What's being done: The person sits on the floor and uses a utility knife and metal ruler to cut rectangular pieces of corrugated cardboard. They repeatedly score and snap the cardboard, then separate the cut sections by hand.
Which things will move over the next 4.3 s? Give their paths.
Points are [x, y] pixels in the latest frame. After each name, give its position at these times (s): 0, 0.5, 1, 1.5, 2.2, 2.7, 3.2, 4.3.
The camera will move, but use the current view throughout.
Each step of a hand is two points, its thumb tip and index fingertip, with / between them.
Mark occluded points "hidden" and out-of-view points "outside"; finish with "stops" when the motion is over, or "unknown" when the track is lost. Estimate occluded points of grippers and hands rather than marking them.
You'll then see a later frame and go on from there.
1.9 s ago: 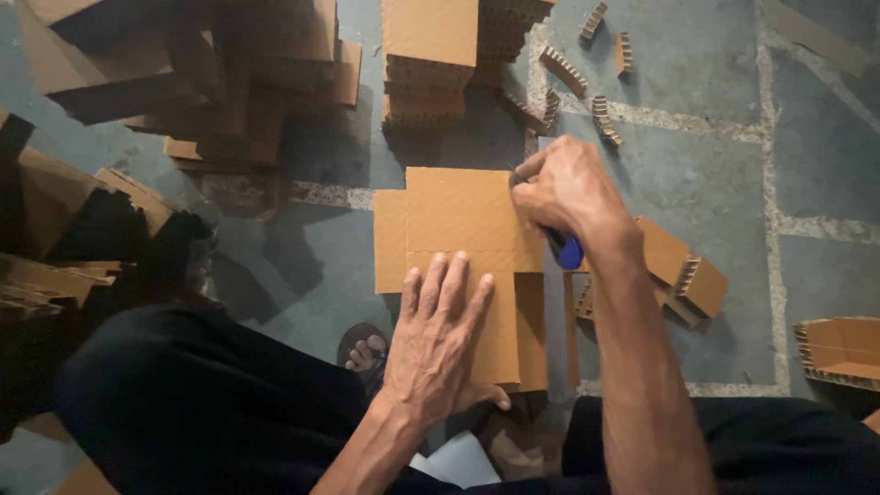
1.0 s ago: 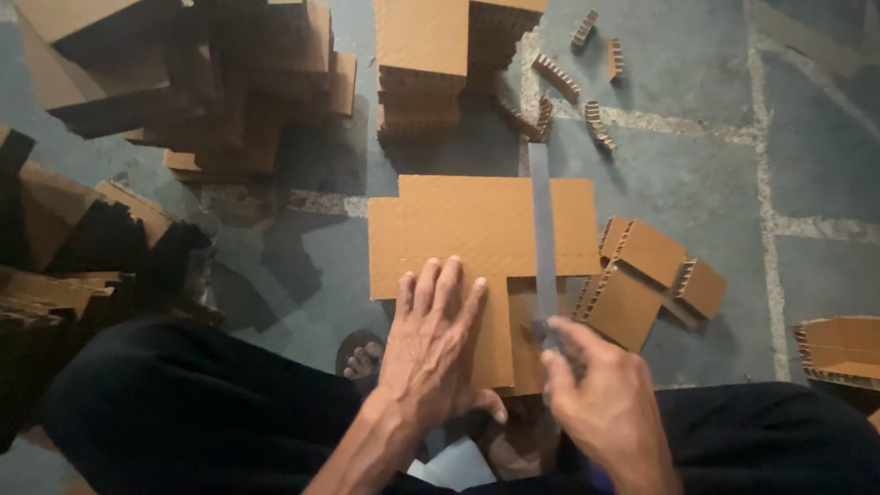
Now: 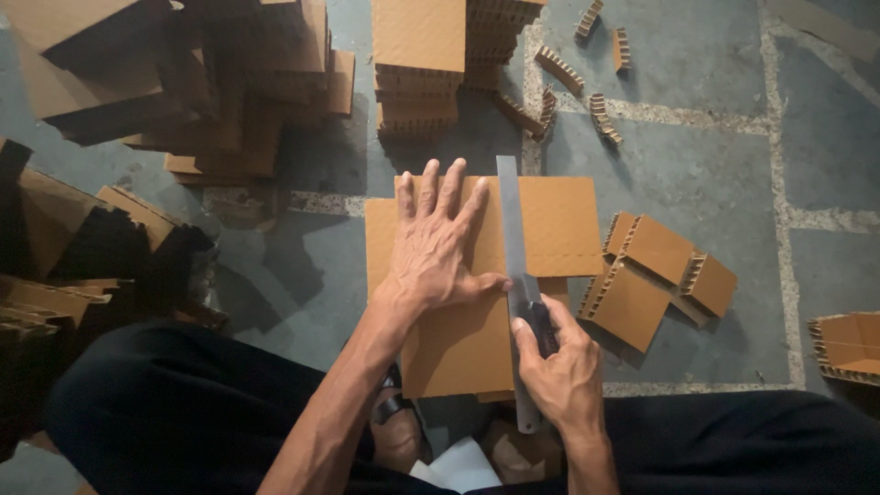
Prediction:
left hand: [504, 294]/[477, 180] [503, 295]/[475, 180] [502, 292]/[478, 180] [503, 294]/[476, 181] [503, 294]/[479, 179] [501, 295]/[497, 190] stops

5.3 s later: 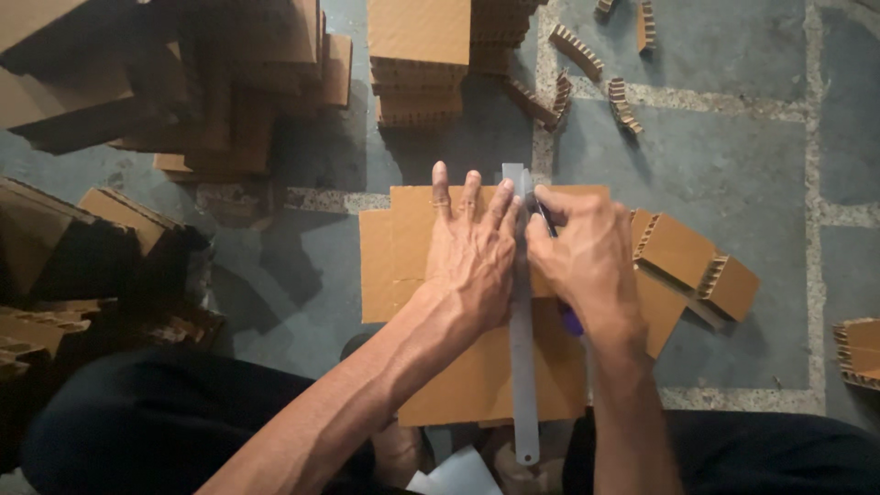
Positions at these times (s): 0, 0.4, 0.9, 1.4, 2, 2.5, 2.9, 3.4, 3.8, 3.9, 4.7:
utility knife with blue end: [554, 261] [555, 281] [575, 368] [626, 362] [555, 267] [553, 258] [586, 239] [591, 298] [596, 322] [596, 318] [615, 341]
metal ruler: [521, 313] [520, 317] [528, 327] [587, 298] [574, 293] stops
left hand: [498, 307]/[512, 198] [506, 299]/[511, 196] [510, 312]/[516, 199] [505, 423]/[484, 274] [492, 462]/[494, 283] [496, 461]/[493, 282] [484, 420]/[501, 285] [493, 421]/[499, 285] [490, 423]/[500, 288] [493, 417]/[499, 286] [493, 411]/[503, 285]
right hand: [532, 213]/[539, 181] [541, 255]/[547, 225] [561, 362]/[577, 335] [590, 334]/[615, 312] [545, 237]/[555, 205] [542, 225]/[550, 194] [568, 215]/[549, 192] [571, 260]/[552, 239] [562, 285]/[552, 253] [565, 286]/[558, 263] [590, 314]/[579, 279]

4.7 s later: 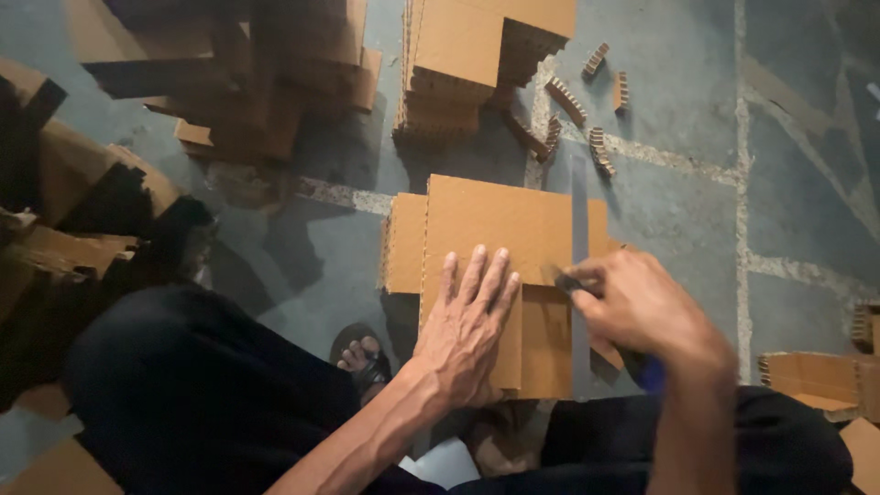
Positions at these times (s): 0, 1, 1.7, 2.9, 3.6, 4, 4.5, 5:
utility knife with blue end: [605, 323] [550, 252] [550, 251] [590, 353] [548, 305] [568, 324] [598, 354] [598, 354]
metal ruler: [580, 272] [580, 272] [580, 272] [588, 284] [587, 289] [617, 287] [675, 284] [675, 284]
L-shaped honeycomb cardboard sheet: [495, 265] [495, 265] [495, 265] [494, 274] [405, 219] [523, 271] [499, 384] [527, 368]
narrow cardboard strip: hidden hidden hidden hidden hidden hidden [543, 384] [599, 377]
left hand: [493, 388]/[512, 271] [501, 403]/[512, 274] [500, 399]/[513, 273] [461, 342]/[396, 314] [374, 357]/[377, 332] [497, 414]/[445, 358] [447, 373]/[451, 357] [500, 383]/[506, 352]
right hand: [586, 298]/[575, 272] [543, 226]/[550, 197] [541, 225]/[547, 198] [570, 351]/[595, 325] [549, 327]/[561, 288] [589, 395]/[584, 351] [662, 420]/[586, 378] [667, 341]/[613, 302]

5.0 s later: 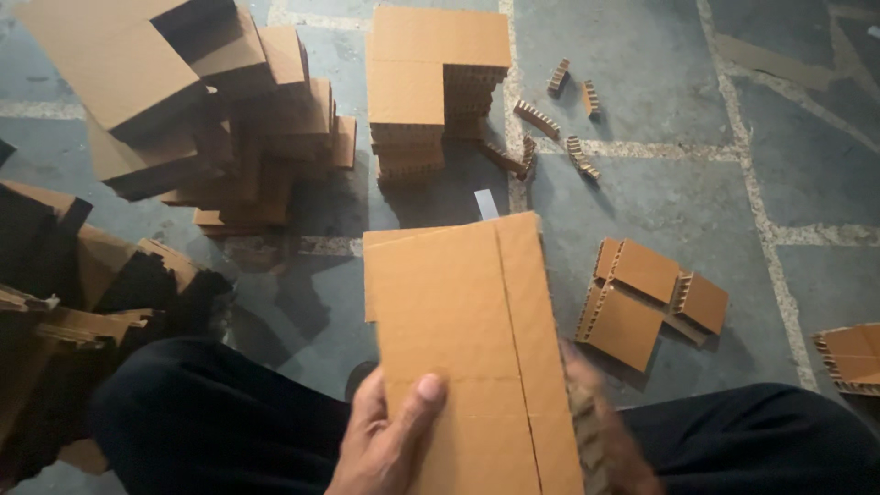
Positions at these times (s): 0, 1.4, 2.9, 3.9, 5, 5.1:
L-shaped honeycomb cardboard sheet: [474, 360] [555, 394] [551, 363] [533, 359] [527, 327] [533, 335]
narrow cardboard strip: [536, 357] [670, 389] [545, 367] [530, 316] [591, 323] [604, 304]
left hand: [429, 373]/[449, 347] [429, 412]/[382, 341] [535, 442]/[544, 386] [518, 425]/[516, 364] [502, 421]/[493, 354] [512, 417]/[503, 353]
right hand: [593, 313]/[557, 286] [635, 431]/[652, 350] [577, 372]/[555, 333] [583, 359]/[575, 322] [577, 322]/[584, 297] [585, 298]/[586, 281]

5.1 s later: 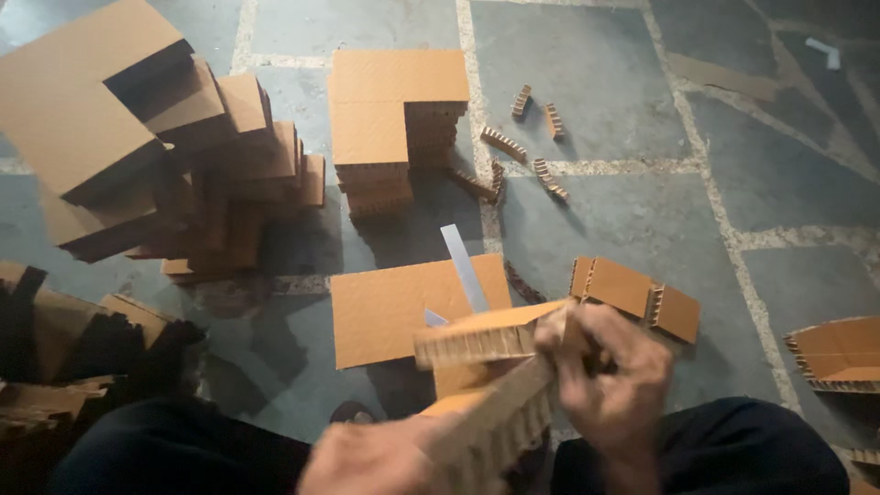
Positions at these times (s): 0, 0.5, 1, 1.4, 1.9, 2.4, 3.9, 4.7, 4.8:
L-shaped honeycomb cardboard sheet: [495, 378] [479, 380] [493, 392] [541, 365] [526, 336] [522, 327] [514, 361] [504, 320] [530, 315]
narrow cardboard strip: [564, 337] [558, 314] [754, 162] hidden hidden hidden hidden hidden hidden
short cardboard strip: hidden hidden hidden hidden hidden hidden [573, 386] [525, 179] [518, 148]
left hand: [474, 471]/[462, 404] [446, 454]/[430, 409] [426, 433]/[443, 391] [537, 398]/[498, 312] [500, 404]/[468, 342] [501, 412]/[472, 358] [547, 478]/[542, 404] [500, 440]/[472, 331] [493, 430]/[476, 320]
right hand: [545, 332]/[545, 315] [562, 312]/[556, 296] [734, 274]/[772, 215] [579, 385]/[591, 320] [592, 327]/[560, 282] [567, 382]/[593, 318] [582, 377]/[577, 362] [603, 333]/[599, 312] [597, 332]/[601, 299]

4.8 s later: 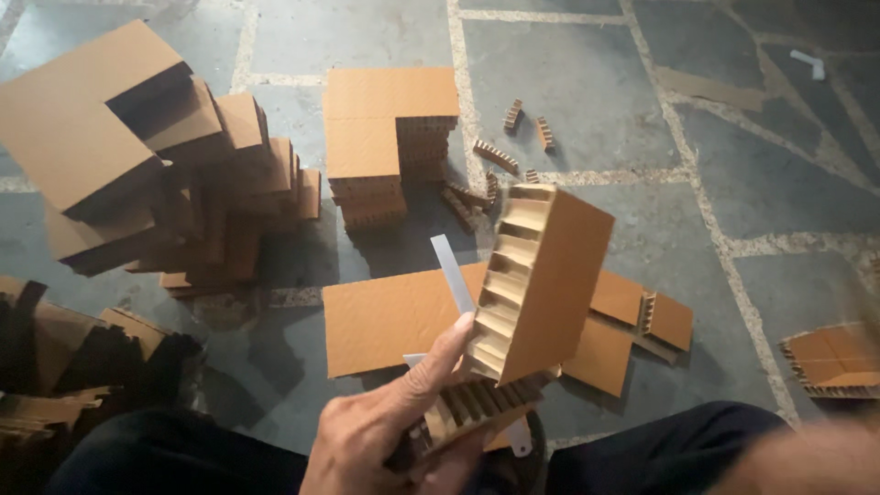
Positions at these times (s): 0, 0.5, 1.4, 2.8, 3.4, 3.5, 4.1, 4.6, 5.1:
utility knife with blue end: [417, 360] [417, 360] [417, 360] [285, 330] [317, 341] [292, 360] [385, 428] [468, 419] [429, 452]
metal ruler: [462, 300] [462, 300] [462, 300] [462, 300] [462, 300] [462, 300] [462, 300] [415, 336] [358, 352]
L-shaped honeycomb cardboard sheet: [523, 316] [649, 384] [613, 311] stops
short cardboard strip: [514, 153] [490, 52] [507, 25] [507, 25] hidden hidden hidden hidden hidden
left hand: [480, 425]/[464, 317] [556, 419]/[634, 346] [384, 389]/[371, 260] [385, 370]/[369, 268] [386, 367]/[373, 263] [387, 369]/[372, 266] [390, 365]/[369, 266] [402, 370]/[368, 267] [426, 396]/[419, 280]
right hand: [586, 332]/[590, 299] [618, 291]/[629, 270] [579, 322]/[610, 300] [410, 296]/[417, 268] [421, 310]/[418, 299] [413, 326]/[411, 304] [459, 437]/[459, 399] [504, 413]/[533, 390] [461, 459]/[483, 434]

